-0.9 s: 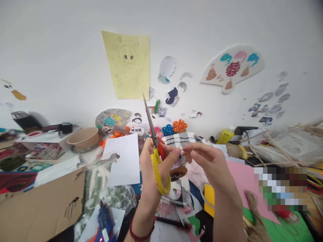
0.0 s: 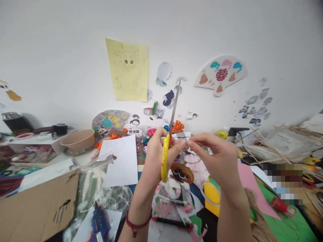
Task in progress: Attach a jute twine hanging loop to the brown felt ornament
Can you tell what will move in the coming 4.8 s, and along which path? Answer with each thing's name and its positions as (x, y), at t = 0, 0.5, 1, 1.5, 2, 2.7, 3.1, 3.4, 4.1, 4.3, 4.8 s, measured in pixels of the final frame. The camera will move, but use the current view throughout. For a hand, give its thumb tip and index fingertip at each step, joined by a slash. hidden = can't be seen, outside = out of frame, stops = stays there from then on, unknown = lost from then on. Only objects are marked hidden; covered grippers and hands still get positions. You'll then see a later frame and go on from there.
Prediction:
scissors with yellow and red handles: (170, 132) (169, 134) (168, 139) (161, 132) (167, 128) (177, 144) stops
brown felt ornament with jute twine loop: (182, 173) (177, 171) (173, 177) (185, 160) (196, 158) (195, 153) stops
left hand: (187, 140)/(170, 141) (189, 150)/(169, 144) (182, 153)/(166, 150) (176, 144)/(158, 140) (180, 147)/(168, 140) (180, 152)/(169, 147) (181, 154)/(171, 148) (182, 154)/(172, 148) (182, 154)/(170, 149) (181, 154)/(169, 150) (183, 154)/(169, 151)
right hand: (189, 141)/(189, 145) (193, 142)/(192, 143) (185, 150)/(184, 153) (203, 140)/(203, 143) (221, 136)/(217, 139) (227, 132)/(223, 136) (225, 133)/(220, 137) (224, 132)/(219, 136) (222, 132)/(216, 135) stops

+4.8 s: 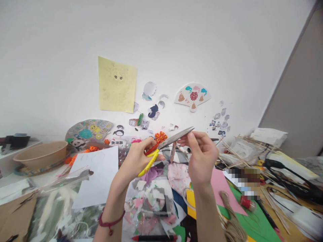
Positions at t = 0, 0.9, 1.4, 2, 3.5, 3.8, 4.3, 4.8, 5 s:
scissors with yellow and red handles: (160, 147) (157, 137) (142, 131) (142, 129) (155, 149) (158, 150) (161, 151) stops
brown felt ornament with jute twine loop: (173, 152) (162, 165) (156, 158) (161, 152) (183, 139) (185, 137) stops
left hand: (165, 155)/(153, 154) (169, 144)/(156, 143) (160, 136)/(146, 137) (157, 132)/(146, 137) (163, 156)/(148, 151) (164, 156)/(147, 155) (161, 156)/(149, 156) (162, 157)/(147, 158) (164, 158)/(148, 159)
right hand: (190, 132)/(187, 135) (171, 139)/(168, 135) (157, 155)/(157, 144) (162, 143)/(160, 142) (192, 136)/(189, 135) (196, 137)/(194, 136) (197, 138)/(196, 137) stops

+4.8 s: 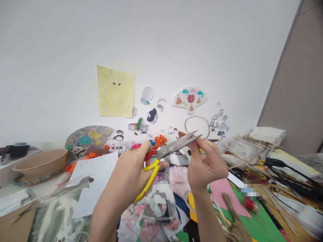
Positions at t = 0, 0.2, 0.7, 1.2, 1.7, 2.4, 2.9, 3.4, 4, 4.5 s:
scissors with yellow and red handles: (160, 155) (160, 155) (160, 156) (150, 141) (150, 147) (147, 139) (137, 137) (141, 138) (152, 141) (149, 140)
brown felt ornament with jute twine loop: (183, 137) (183, 138) (183, 138) (175, 145) (181, 145) (173, 153) (170, 156) (151, 172) (162, 165) (165, 167)
left hand: (161, 161)/(146, 162) (163, 161)/(147, 163) (163, 162)/(144, 164) (156, 147)/(142, 153) (150, 156)/(139, 155) (154, 142)/(142, 142) (154, 138)/(139, 140) (157, 139)/(142, 141) (165, 145)/(149, 144) (161, 142)/(147, 143)
right hand: (194, 140)/(191, 140) (195, 140)/(193, 141) (193, 140)/(191, 140) (183, 140)/(181, 136) (186, 135)/(185, 133) (173, 141)/(171, 141) (166, 147)/(165, 143) (169, 142)/(167, 145) (169, 142)/(166, 143) (172, 141)/(168, 143)

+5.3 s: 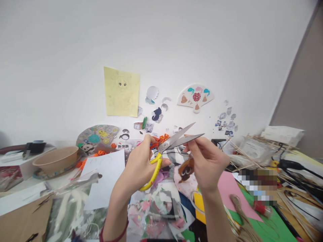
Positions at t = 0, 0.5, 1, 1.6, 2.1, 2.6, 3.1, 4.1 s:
scissors with yellow and red handles: (162, 149) (163, 149) (160, 148) (162, 151) (163, 152) (163, 153) (160, 150) (153, 137)
brown felt ornament with jute twine loop: (186, 169) (186, 169) (189, 169) (190, 165) (189, 165) (188, 166) (187, 166) (173, 170)
left hand: (162, 158)/(154, 148) (167, 156)/(155, 151) (163, 154)/(150, 153) (168, 160)/(157, 153) (166, 163)/(159, 156) (167, 163)/(158, 158) (165, 158)/(150, 157) (169, 143)/(154, 146)
right hand: (190, 140)/(187, 143) (191, 141)/(188, 142) (192, 139)/(190, 138) (192, 139)/(188, 139) (192, 139)/(188, 139) (191, 140)/(188, 142) (190, 139)/(186, 138) (176, 143)/(174, 138)

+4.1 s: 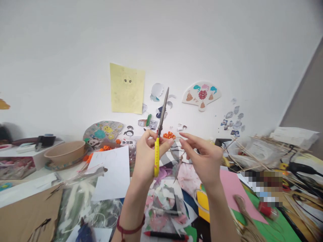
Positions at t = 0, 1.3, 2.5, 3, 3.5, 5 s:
scissors with yellow and red handles: (159, 133) (163, 140) (171, 146) (171, 145) (167, 142) (154, 155)
brown felt ornament with jute twine loop: (179, 167) (185, 174) (193, 174) (190, 173) (192, 174) (198, 167)
left hand: (175, 140)/(160, 142) (172, 150)/(157, 138) (176, 155)/(161, 141) (175, 151)/(162, 143) (170, 149)/(157, 146) (151, 167)/(145, 163)
right hand: (182, 141)/(180, 135) (193, 140)/(190, 142) (202, 139)/(197, 146) (200, 140)/(198, 143) (202, 140)/(197, 141) (203, 141)/(194, 141)

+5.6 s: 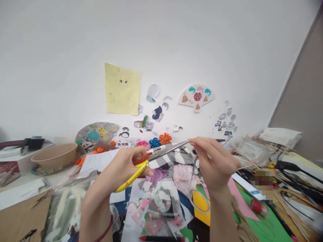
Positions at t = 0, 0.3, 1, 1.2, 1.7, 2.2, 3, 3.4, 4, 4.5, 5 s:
scissors with yellow and red handles: (150, 157) (147, 151) (148, 135) (141, 132) (153, 134) (152, 140) (162, 149) (165, 149) (165, 149) (164, 151) (151, 146)
brown felt ornament with jute twine loop: (194, 168) (193, 168) (162, 172) (158, 173) (186, 152) (197, 149) (204, 149) stops
left hand: (150, 169)/(141, 167) (151, 160)/(140, 158) (165, 139)/(148, 142) (159, 136)/(144, 140) (169, 141)/(153, 141) (159, 151)/(148, 145) (162, 165)/(155, 143) (171, 159)/(157, 144) (169, 157)/(158, 146) (164, 158)/(154, 149) (154, 155)/(147, 143)
right hand: (198, 143)/(189, 142) (198, 143)/(189, 143) (163, 154)/(162, 138) (158, 155)/(156, 157) (185, 139)/(182, 139) (197, 139)/(195, 138) (207, 140)/(204, 142) (209, 141)/(204, 143) (207, 143)/(202, 144) (211, 142)/(206, 143) (211, 141)/(205, 141)

